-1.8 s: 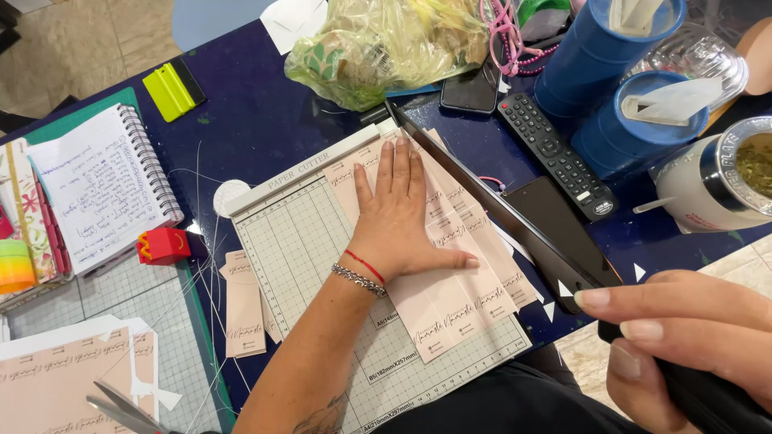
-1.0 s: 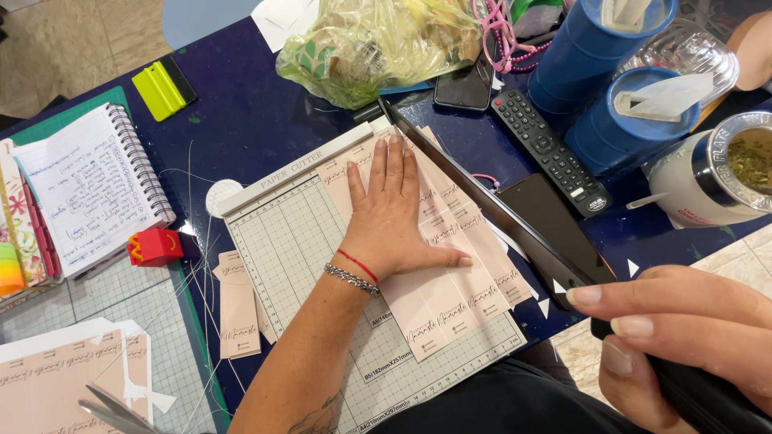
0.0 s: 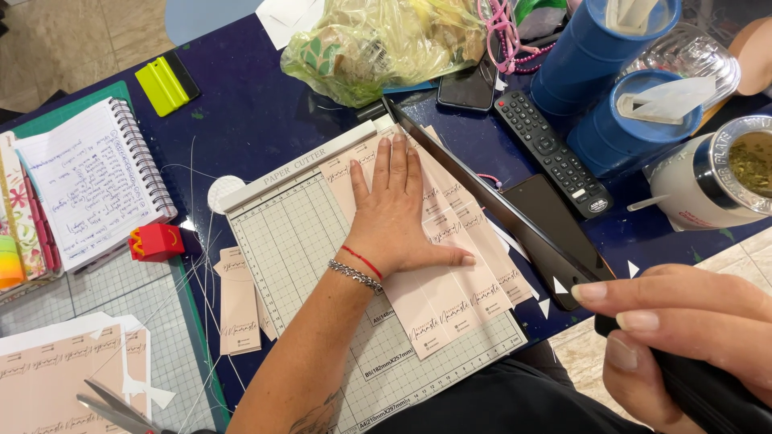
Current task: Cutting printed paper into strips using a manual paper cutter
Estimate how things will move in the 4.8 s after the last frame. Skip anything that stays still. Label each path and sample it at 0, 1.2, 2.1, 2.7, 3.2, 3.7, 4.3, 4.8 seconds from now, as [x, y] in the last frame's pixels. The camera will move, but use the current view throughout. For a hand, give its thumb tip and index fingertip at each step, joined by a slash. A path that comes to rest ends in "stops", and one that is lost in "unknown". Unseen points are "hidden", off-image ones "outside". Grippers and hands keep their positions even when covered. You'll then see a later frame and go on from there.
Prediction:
black paper cutter blade arm with handle: [548, 259] [518, 276] [509, 284] [506, 277] [553, 278] [596, 137] [569, 139] [585, 135]
pink printed paper sheet: [421, 245] [416, 245] [419, 243] [420, 246] [418, 244] [405, 261] stops
left hand: [473, 265]/[413, 146] [477, 267]/[411, 148] [481, 269]/[414, 148] [481, 270]/[414, 148] [478, 268]/[413, 144] [512, 193]/[460, 182] [425, 166]/[390, 171] [470, 132]/[448, 133]
right hand: [619, 334]/[641, 320] [579, 385]/[584, 373] [554, 378]/[560, 372] [551, 373]/[559, 368] [612, 362]/[667, 358] [725, 136]/[678, 126] [665, 111]/[744, 27] [665, 86]/[768, 7]

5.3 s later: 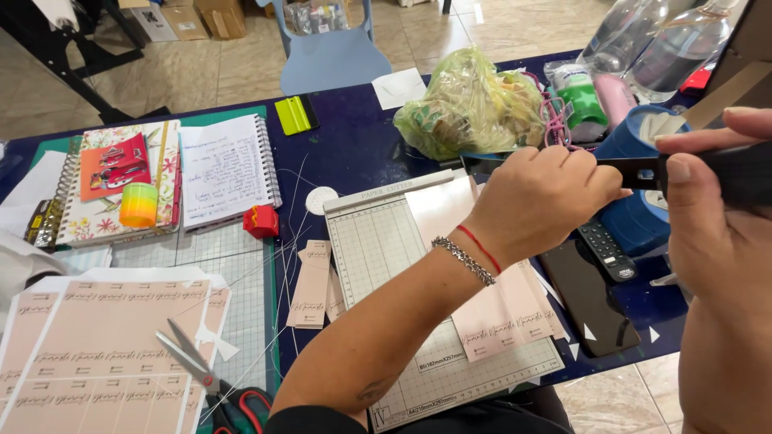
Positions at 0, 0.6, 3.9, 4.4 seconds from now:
black paper cutter blade arm with handle: [639, 174] [638, 168] [613, 272] [608, 257]
pink printed paper sheet: [473, 265] [473, 265] [499, 248] [497, 248]
left hand: [626, 193]/[587, 190] [322, 205]/[341, 167] [512, 279]/[475, 205] [511, 280]/[474, 205]
right hand: [688, 149]/[726, 116] [675, 150]/[723, 118] [680, 303]/[670, 339] [659, 297]/[655, 274]

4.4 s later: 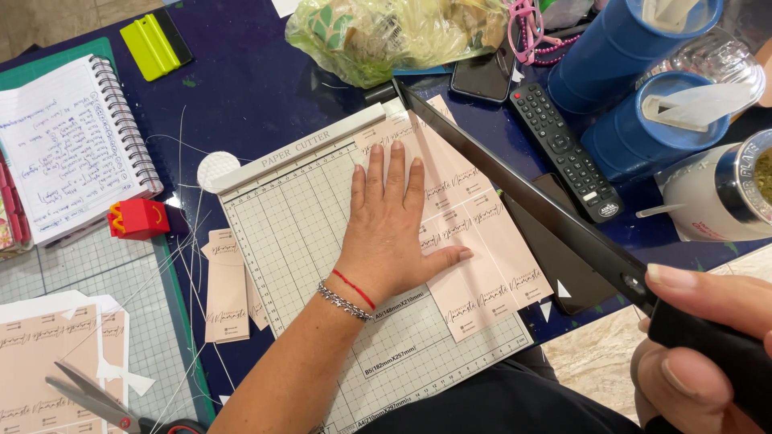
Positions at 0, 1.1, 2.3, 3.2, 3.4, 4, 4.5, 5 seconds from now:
black paper cutter blade arm with handle: [597, 251] [584, 282] [524, 293] [508, 280] [522, 288] [585, 300] [581, 301] [580, 304]
pink printed paper sheet: [449, 224] [447, 241] [441, 251] [438, 253] [442, 255] [430, 254] stops
right hand: [673, 325]/[665, 276] [632, 375]/[712, 348] [546, 386]/[580, 382] [535, 373]/[561, 371] [549, 379]/[580, 379] [619, 380]/[686, 370] [619, 376]/[678, 374] [609, 384]/[667, 372]

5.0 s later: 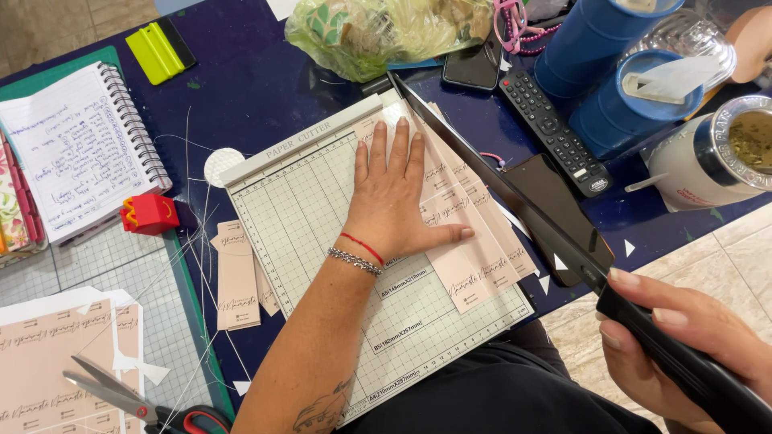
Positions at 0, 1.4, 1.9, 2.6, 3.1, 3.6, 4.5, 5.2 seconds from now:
black paper cutter blade arm with handle: [574, 258] [556, 270] [556, 270] [529, 264] [543, 267] [552, 270] stops
left hand: [474, 234]/[416, 131] [479, 237]/[421, 130] [479, 238]/[422, 129] [478, 237]/[422, 132] [479, 239]/[422, 131] [475, 240]/[422, 133] [479, 238]/[422, 130] [490, 246]/[424, 133]
right hand: [605, 330]/[656, 308] [586, 340]/[620, 331] [585, 342]/[620, 330] [558, 347]/[587, 339] [571, 343]/[603, 332] [586, 338]/[617, 332] [584, 336]/[616, 330] [580, 337]/[610, 332]

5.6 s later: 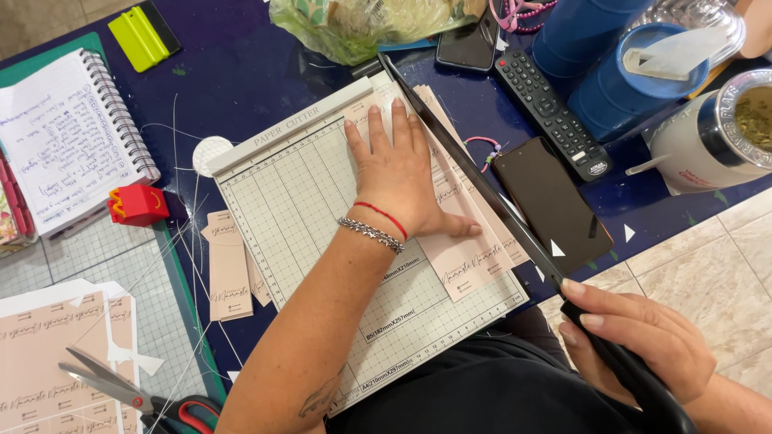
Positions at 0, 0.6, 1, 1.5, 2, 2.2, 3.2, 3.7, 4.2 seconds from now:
black paper cutter blade arm with handle: [538, 258] [538, 254] [536, 254] [523, 254] [514, 247] [518, 250] [517, 251] [511, 245] [506, 240]
right hand: [563, 323]/[591, 320] [563, 321]/[590, 318] [563, 321]/[589, 319] [550, 331]/[574, 322] [543, 329]/[566, 322] [549, 328]/[571, 319] [546, 326]/[567, 323] [544, 328]/[562, 324] [543, 327]/[559, 325]

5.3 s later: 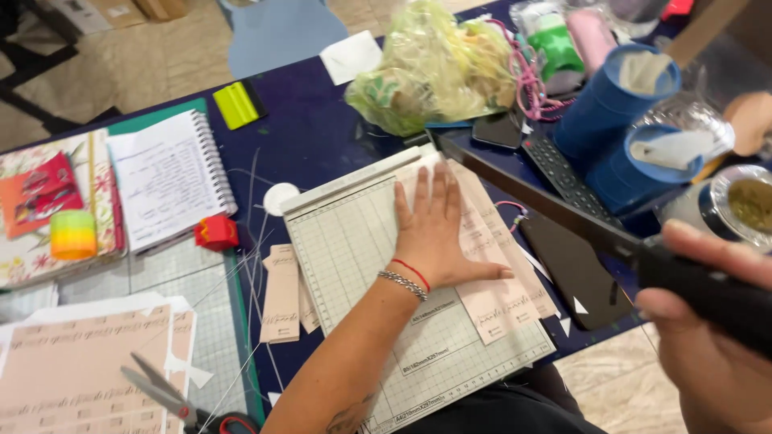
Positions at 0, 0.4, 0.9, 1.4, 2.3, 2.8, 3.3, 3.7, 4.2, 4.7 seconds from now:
black paper cutter blade arm with handle: [621, 245] [604, 190] [630, 195] [642, 205] [635, 210] [634, 210] [603, 256] [598, 272] [565, 294] [542, 296]
left hand: [512, 275]/[454, 176] [511, 166]/[549, 194] [366, 227]/[374, 221] [287, 293]/[291, 256] [494, 262]/[453, 170] [493, 262]/[453, 168] [496, 263]/[450, 170] [494, 268]/[450, 167] [499, 271]/[449, 167] [501, 273]/[452, 168]
right hand: [645, 292]/[683, 238] [670, 221]/[683, 165] [641, 224]/[724, 168] [621, 233]/[694, 171] [625, 249]/[697, 189] [622, 246]/[681, 183] [614, 309]/[670, 262] [611, 331]/[662, 292] [588, 367]/[629, 358] [572, 376]/[605, 377]

